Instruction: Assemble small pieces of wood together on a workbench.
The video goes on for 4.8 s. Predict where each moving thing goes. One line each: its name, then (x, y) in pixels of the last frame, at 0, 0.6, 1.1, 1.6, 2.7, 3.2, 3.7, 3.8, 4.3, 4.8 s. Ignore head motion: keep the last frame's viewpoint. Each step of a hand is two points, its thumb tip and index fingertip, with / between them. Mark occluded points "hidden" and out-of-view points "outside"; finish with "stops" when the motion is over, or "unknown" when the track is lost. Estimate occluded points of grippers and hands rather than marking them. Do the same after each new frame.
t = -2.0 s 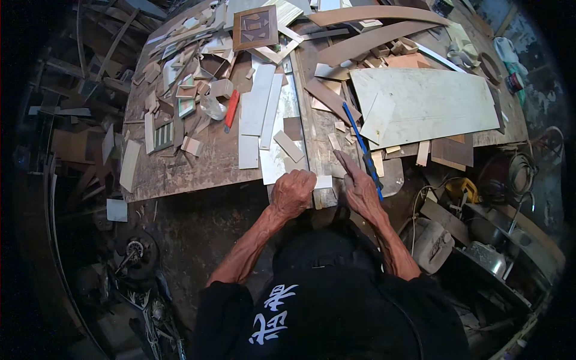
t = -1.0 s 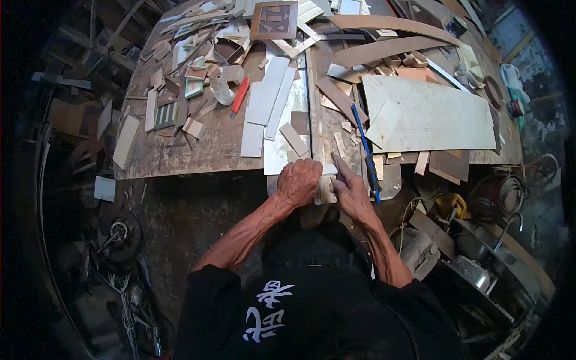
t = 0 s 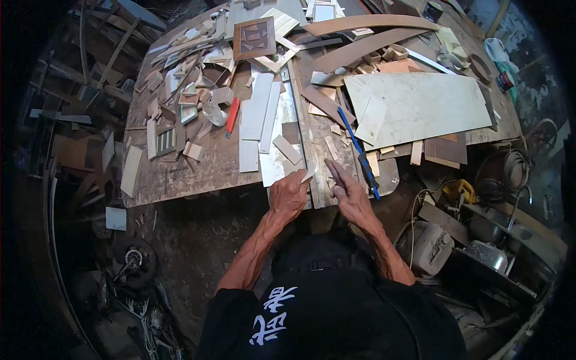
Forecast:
pale rectangular wood strip: (306, 177) (313, 176) (316, 180) (316, 185) (317, 179) (310, 167) (310, 170) (310, 171) (305, 170) (311, 172)
dark reddish-brown sanding stick: (334, 173) (331, 180) (343, 173) (330, 184) (333, 180) (353, 171) (336, 171) (336, 170) (334, 172) (336, 176)
left hand: (309, 180)/(304, 178) (315, 181)/(313, 183) (318, 178)/(317, 188) (317, 180)/(313, 185) (318, 175)/(314, 177) (311, 163)/(310, 158) (302, 166)/(296, 162) (303, 169)/(297, 165) (308, 165)/(302, 177) (299, 158)/(297, 173)
right hand: (339, 189)/(333, 162) (338, 195)/(330, 167) (345, 186)/(341, 161) (330, 199)/(327, 171) (336, 198)/(331, 169) (350, 186)/(352, 160) (333, 179)/(335, 158) (333, 179)/(336, 156) (334, 185)/(330, 163) (330, 192)/(336, 163)

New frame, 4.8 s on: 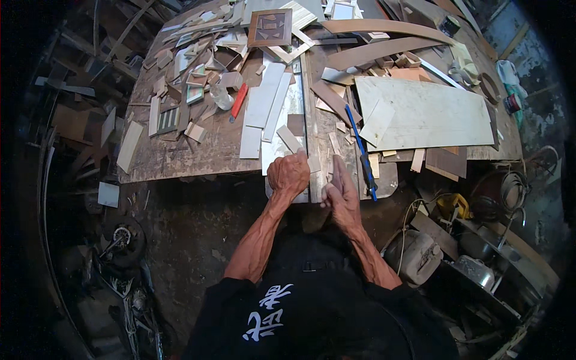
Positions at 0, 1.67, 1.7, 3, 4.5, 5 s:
dark reddish-brown sanding stick: (337, 171) (316, 167) (315, 166) (314, 156) (335, 137) (335, 153)
left hand: (301, 150)/(297, 165) (302, 159)/(297, 171) (303, 160)/(297, 171) (306, 151)/(313, 163) (312, 154)/(310, 157) (316, 164)/(315, 162)
right hand: (329, 186)/(338, 158) (319, 186)/(314, 157) (319, 184)/(312, 155) (324, 175)/(312, 147) (335, 153)/(335, 125) (342, 162)/(330, 142)

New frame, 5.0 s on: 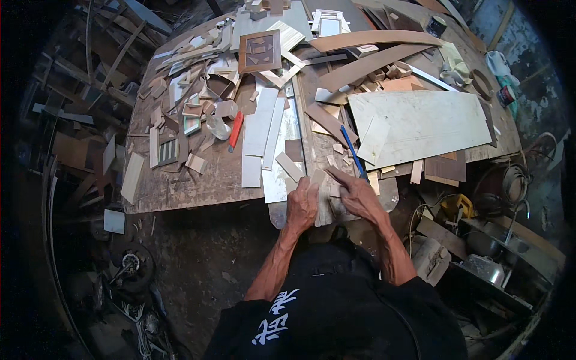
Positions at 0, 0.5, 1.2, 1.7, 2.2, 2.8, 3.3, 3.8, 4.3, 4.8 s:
pale rectangular wood strip: (316, 184) (316, 183) (316, 189) (317, 191) (319, 197) (323, 200) (322, 207) (276, 180) (267, 185) (267, 185)
dark reddish-brown sanding stick: (336, 177) (355, 178) (339, 164) (331, 174) (354, 157) (343, 166) (331, 186) (355, 196) (352, 200) (351, 200)
left hand: (318, 190)/(316, 187) (310, 173)/(321, 174) (313, 178)/(319, 171) (313, 178)/(313, 166) (315, 183)/(318, 174) (320, 188)/(333, 189) (322, 189)/(329, 185) (274, 172)/(270, 168) (289, 162)/(272, 158) (295, 167)/(261, 153)
right hand: (343, 186)/(330, 167) (352, 187)/(352, 164) (351, 182)/(334, 156) (342, 192)/(326, 167) (348, 169)/(348, 143) (336, 177)/(339, 152) (343, 202)/(329, 182) (352, 203)/(348, 188) (348, 207)/(346, 192) (348, 207)/(345, 192)

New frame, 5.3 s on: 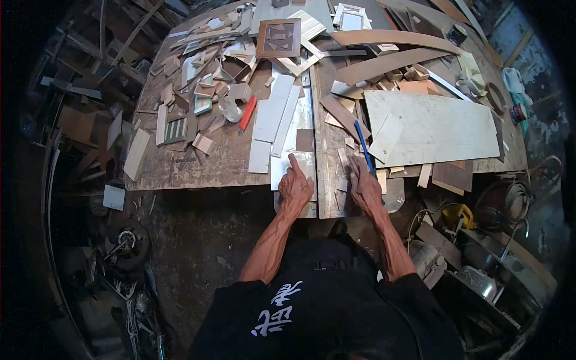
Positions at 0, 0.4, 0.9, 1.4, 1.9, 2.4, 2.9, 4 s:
beige rectangular wood strip: (300, 171) (299, 172) (299, 175) (299, 175) (296, 177) (293, 174) (293, 173) (285, 175)
small square wood piece: (342, 184) (342, 184) (334, 171) (326, 157) (299, 159) (300, 161) (300, 161) (300, 173)
left hand: (309, 181)/(286, 155) (307, 182)/(284, 157) (301, 178)/(291, 167) (305, 181)/(299, 178) (306, 184)/(299, 181) (299, 179)/(291, 166) (301, 179)/(290, 162) (289, 182)/(286, 169)
right hand: (353, 175)/(356, 158) (352, 189)/(354, 173) (352, 175)/(356, 163) (330, 160)/(329, 149) (305, 160)/(311, 154) (304, 165)/(302, 157) (307, 161)/(301, 158) (300, 180)/(309, 172)

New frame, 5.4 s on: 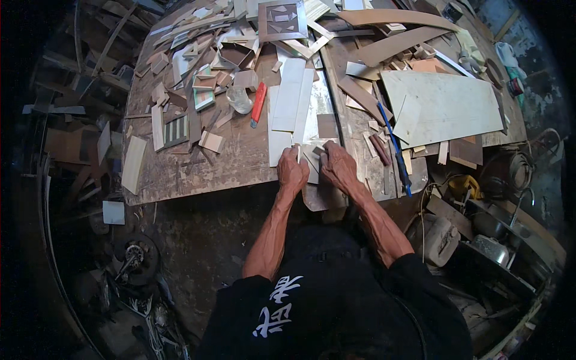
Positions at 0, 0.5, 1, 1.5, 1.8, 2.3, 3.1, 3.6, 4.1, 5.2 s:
pale rectangular wood strip: (298, 156) (297, 155) (302, 157) (305, 157) (305, 156) (305, 156) (308, 151) (312, 165) (309, 176) (301, 169)
beige rectangular wood strip: (312, 160) (310, 165) (316, 169) (315, 170) (315, 170) (315, 171) (319, 170) (324, 171) stops
left hand: (301, 160)/(297, 146) (302, 155)/(297, 143) (305, 158)/(302, 146) (307, 159)/(307, 147) (307, 158)/(306, 146) (309, 157)/(308, 146) (313, 150)/(312, 137) (318, 158)/(316, 143) (314, 155)/(313, 147) (306, 147)/(305, 149)
right hand: (323, 156)/(327, 151) (316, 166)/(317, 154) (327, 155)/(327, 145) (325, 151)/(320, 145) (324, 153)/(319, 147) (320, 155)/(318, 150) (327, 153)/(323, 141) (334, 160)/(330, 146) (330, 160)/(325, 149) (322, 183)/(336, 173)

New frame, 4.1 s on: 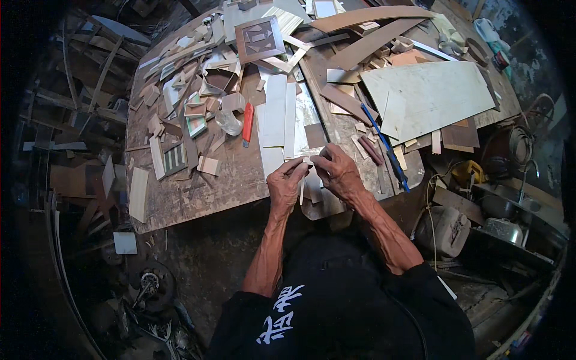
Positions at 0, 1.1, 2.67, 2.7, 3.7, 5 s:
pale rectangular wood strip: (302, 186) (296, 181) (303, 182) (302, 182) (304, 181) (305, 166)
left hand: (304, 166)/(303, 158) (298, 160)/(298, 161) (309, 160)/(308, 160) (310, 160)/(309, 160) (310, 159)/(310, 156) (306, 165)/(296, 143)
right hand: (321, 168)/(313, 158) (318, 192)/(331, 180) (318, 189)/(329, 166) stops

